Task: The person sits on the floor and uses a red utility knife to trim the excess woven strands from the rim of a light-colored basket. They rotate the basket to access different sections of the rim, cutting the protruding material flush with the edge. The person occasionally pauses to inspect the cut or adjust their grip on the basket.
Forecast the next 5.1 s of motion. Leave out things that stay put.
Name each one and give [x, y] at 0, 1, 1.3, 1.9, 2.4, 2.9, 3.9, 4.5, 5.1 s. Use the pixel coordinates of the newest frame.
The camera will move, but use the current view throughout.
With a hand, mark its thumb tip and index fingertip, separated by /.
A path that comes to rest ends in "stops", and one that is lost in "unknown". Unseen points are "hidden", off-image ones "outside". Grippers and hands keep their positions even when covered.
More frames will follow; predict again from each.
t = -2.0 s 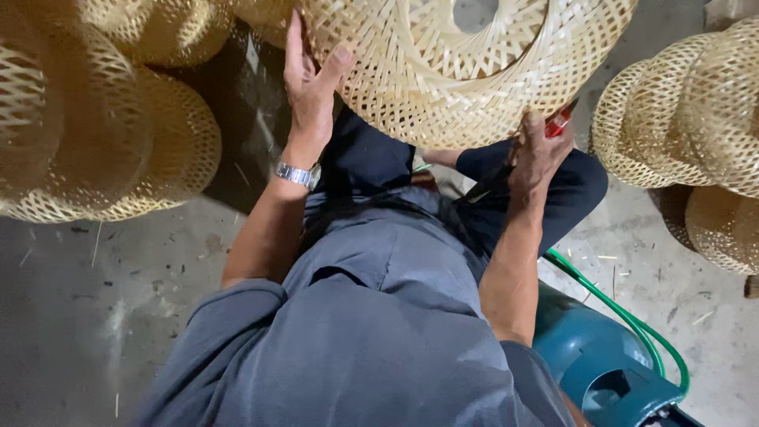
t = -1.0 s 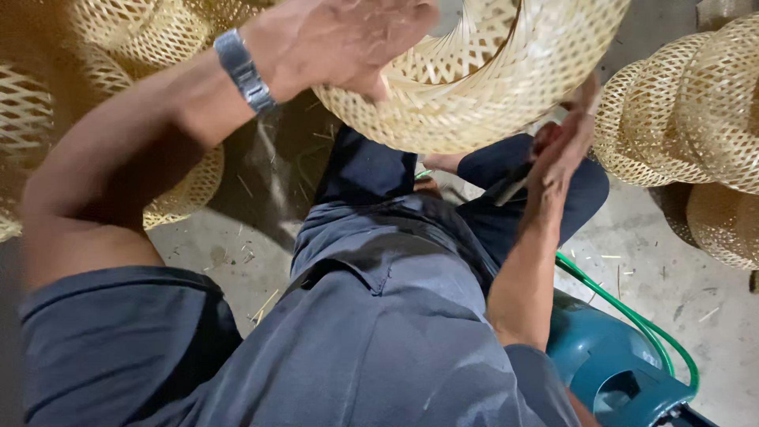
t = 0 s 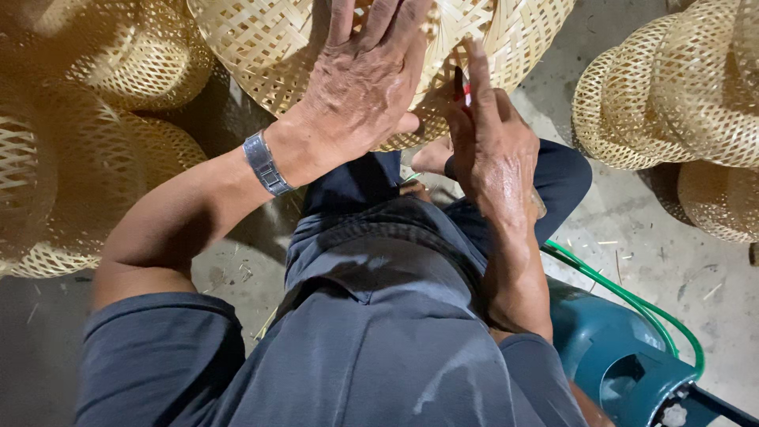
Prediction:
light woven bamboo basket: [391, 53] [400, 57] [409, 63] [410, 58] [386, 27] [389, 23] [398, 18] [409, 16] [426, 24]
red utility knife: [466, 97] [519, 140] [530, 122] [524, 127] [453, 182] [522, 59] [508, 64] [489, 85] [548, 115]
left hand: [406, 119]/[395, 39] [404, 135]/[361, 46] [387, 136]/[352, 54] [423, 66]/[373, 42] [408, 37]/[361, 27] [424, 43]/[372, 16] [431, 46]/[379, 32] [433, 61]/[385, 31] [424, 33]/[381, 12]
right hand: [446, 111]/[480, 49] [538, 103]/[520, 105] [505, 111]/[504, 101] [491, 115]/[506, 91] [466, 152]/[449, 160] [505, 87]/[525, 42] [495, 92]/[504, 59] [485, 109]/[497, 70] [511, 115]/[512, 117]

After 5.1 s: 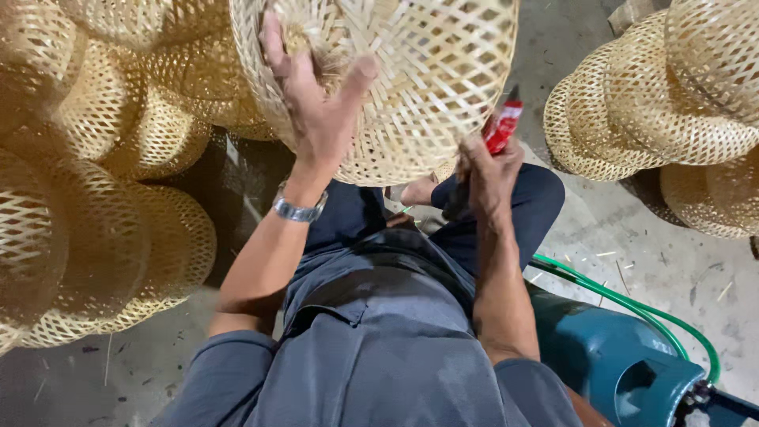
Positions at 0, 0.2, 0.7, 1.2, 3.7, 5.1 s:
red utility knife: [500, 133] [504, 136] [506, 129] [521, 149] [521, 128] [500, 144]
left hand: [372, 81]/[338, 69] [381, 72]/[336, 70] [373, 68]/[341, 55] [367, 89]/[319, 68] unknown
right hand: [467, 137]/[470, 138] [488, 139]/[475, 142] [457, 124]/[485, 105] [487, 127]/[499, 115] [486, 121]/[501, 111] [465, 132]/[477, 117]

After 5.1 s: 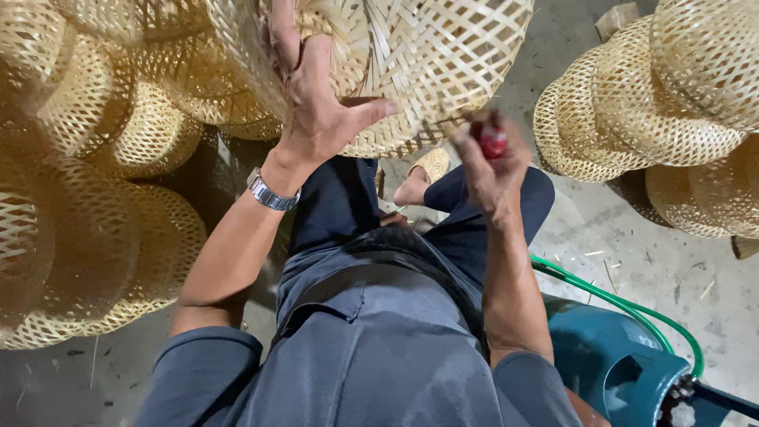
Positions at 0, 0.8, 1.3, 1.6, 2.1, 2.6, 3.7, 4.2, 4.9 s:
light woven bamboo basket: [374, 62] [363, 62] [359, 65] [361, 64] [365, 71] [358, 73] [355, 74] [344, 71] [352, 75]
red utility knife: [492, 142] [518, 142] [495, 121] [491, 112] [504, 116] [488, 115] [427, 166] [457, 119] [487, 124]
left hand: [399, 106]/[337, 51] [402, 102]/[335, 65] [406, 119]/[340, 45] [405, 125]/[341, 55] [405, 126]/[341, 73] [401, 120]/[337, 61] [394, 107]/[330, 52] [384, 94]/[326, 50] [387, 90]/[325, 57]
right hand: [458, 130]/[469, 116] [532, 117]/[507, 114] [470, 120]/[504, 58] [467, 116]/[492, 50] [497, 90]/[510, 52] [476, 120]/[500, 70] [402, 183]/[388, 151] [442, 127]/[472, 70] [475, 98]/[484, 67]

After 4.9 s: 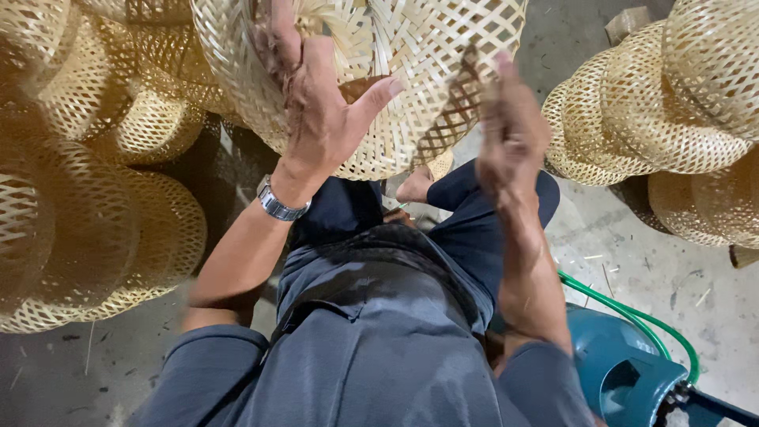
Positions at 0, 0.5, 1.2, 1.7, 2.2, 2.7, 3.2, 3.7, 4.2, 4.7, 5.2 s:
light woven bamboo basket: [362, 66] [356, 62] [359, 54] [354, 48] [335, 51] [350, 44] [379, 52] [386, 48] [388, 53] [395, 69] [390, 65]
red utility knife: [498, 121] [470, 119] [472, 118] [448, 130] [441, 155] [503, 179] [495, 182] [537, 132] [501, 124] [521, 125] [505, 119]
left hand: [397, 83]/[335, 46] [402, 74]/[332, 25] [407, 68]/[334, 9] [419, 75]/[351, 53] [413, 85]/[360, 67] [390, 69]/[338, 53] [386, 64]/[346, 65] [381, 55]/[342, 46] [389, 40]/[335, 31] [396, 61]/[348, 29] [400, 67]/[339, 39]
right hand: [487, 94]/[498, 62] [449, 124]/[487, 73] [450, 124]/[489, 62] [444, 108]/[490, 56] [445, 89]/[480, 53] [545, 104]/[580, 83] [519, 109]/[545, 85] [540, 98]/[530, 83] [471, 109]/[488, 90] [475, 114]/[496, 82] [464, 102]/[484, 92]

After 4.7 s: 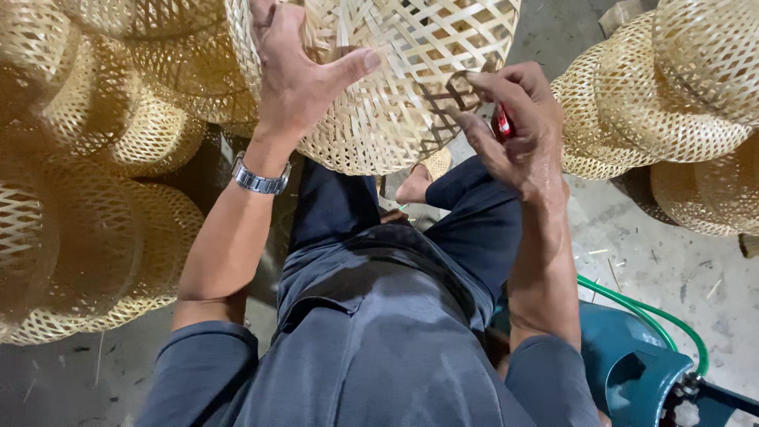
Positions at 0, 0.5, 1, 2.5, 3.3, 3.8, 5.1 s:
light woven bamboo basket: [377, 74] [372, 70] [374, 66] [380, 60] [415, 56] [393, 57] [371, 52]
red utility knife: [503, 122] [488, 117] [483, 124] [514, 126] [549, 138] [446, 196] [514, 131]
left hand: [376, 66]/[329, 38] [381, 72]/[322, 48] [384, 75]/[322, 43] [403, 37]/outside [388, 53]/[340, 30] [403, 40]/[354, 2] [389, 54]/[329, 44]
right hand: [458, 113]/[475, 81] [446, 103]/[465, 91] [441, 105]/[464, 91] [477, 108]/[496, 88] [517, 113]/[532, 91] [452, 154]/[440, 156] [502, 97]/[525, 66]

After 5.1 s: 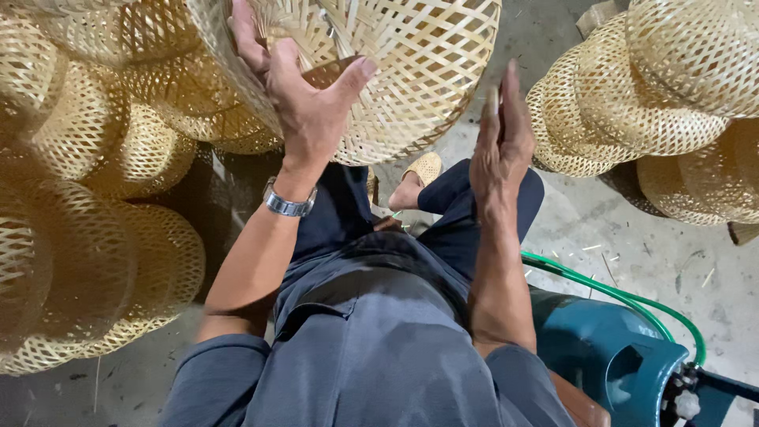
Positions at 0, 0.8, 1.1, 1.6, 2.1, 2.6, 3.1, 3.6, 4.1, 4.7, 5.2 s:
light woven bamboo basket: [353, 62] [346, 62] [341, 60] [378, 61] [365, 56] [345, 54] [360, 57] [367, 51] [383, 60] [380, 61] [391, 58]
red utility knife: [498, 130] [459, 114] [477, 134] [503, 164] [470, 124] [469, 126] [490, 191] [487, 179] [495, 125] [484, 130] [484, 137]
left hand: [371, 62]/[312, 55] [368, 72]/[308, 68] [365, 74]/[308, 71] [359, 56]/[308, 50] [379, 61]/[314, 45] [381, 80]/[309, 49] [347, 58]/[305, 51] [351, 56]/[307, 45] [369, 35]/[327, 34] [383, 34]/[332, 24] [354, 42]/[325, 28]
right hand: [485, 99]/[505, 68] [452, 106]/[469, 65] [424, 136]/[428, 104] [529, 116]/[526, 73] [466, 109]/[515, 60] [457, 101]/[490, 62] [504, 120]/[529, 93] [504, 115]/[521, 78] [465, 111]/[480, 83] [453, 114]/[464, 91] [474, 124]/[477, 94]

